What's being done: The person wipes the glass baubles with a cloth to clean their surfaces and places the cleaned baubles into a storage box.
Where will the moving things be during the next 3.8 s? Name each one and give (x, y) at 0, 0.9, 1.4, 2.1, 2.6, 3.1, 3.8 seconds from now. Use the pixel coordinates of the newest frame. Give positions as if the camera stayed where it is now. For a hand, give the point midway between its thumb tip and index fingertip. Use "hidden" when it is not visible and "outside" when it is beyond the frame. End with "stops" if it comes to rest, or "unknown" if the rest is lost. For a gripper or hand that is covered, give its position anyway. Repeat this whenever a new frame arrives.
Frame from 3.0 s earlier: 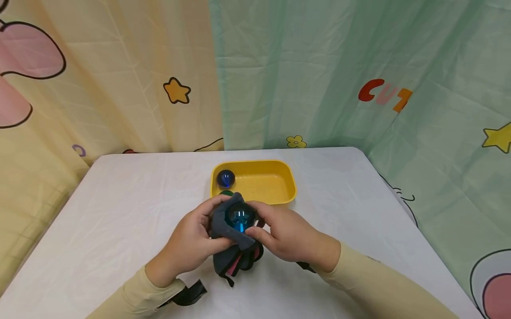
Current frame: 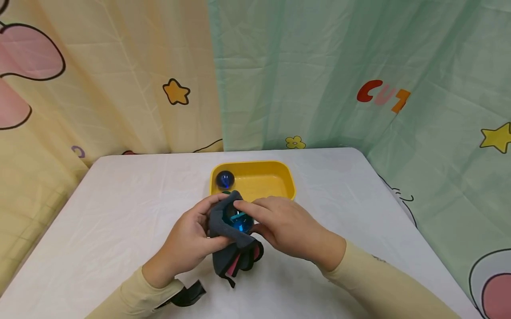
teal glass ball: (239, 218) (237, 218) (238, 216) (238, 217) (236, 216) (257, 185) (260, 168)
dark gray and pink cloth: (232, 243) (231, 244) (230, 243) (231, 244) (227, 245) (181, 227) (152, 223)
left hand: (231, 217) (230, 218) (231, 218) (231, 220) (227, 218) (179, 208) (159, 203)
right hand: (241, 220) (239, 220) (238, 215) (238, 217) (235, 219) (253, 190) (258, 169)

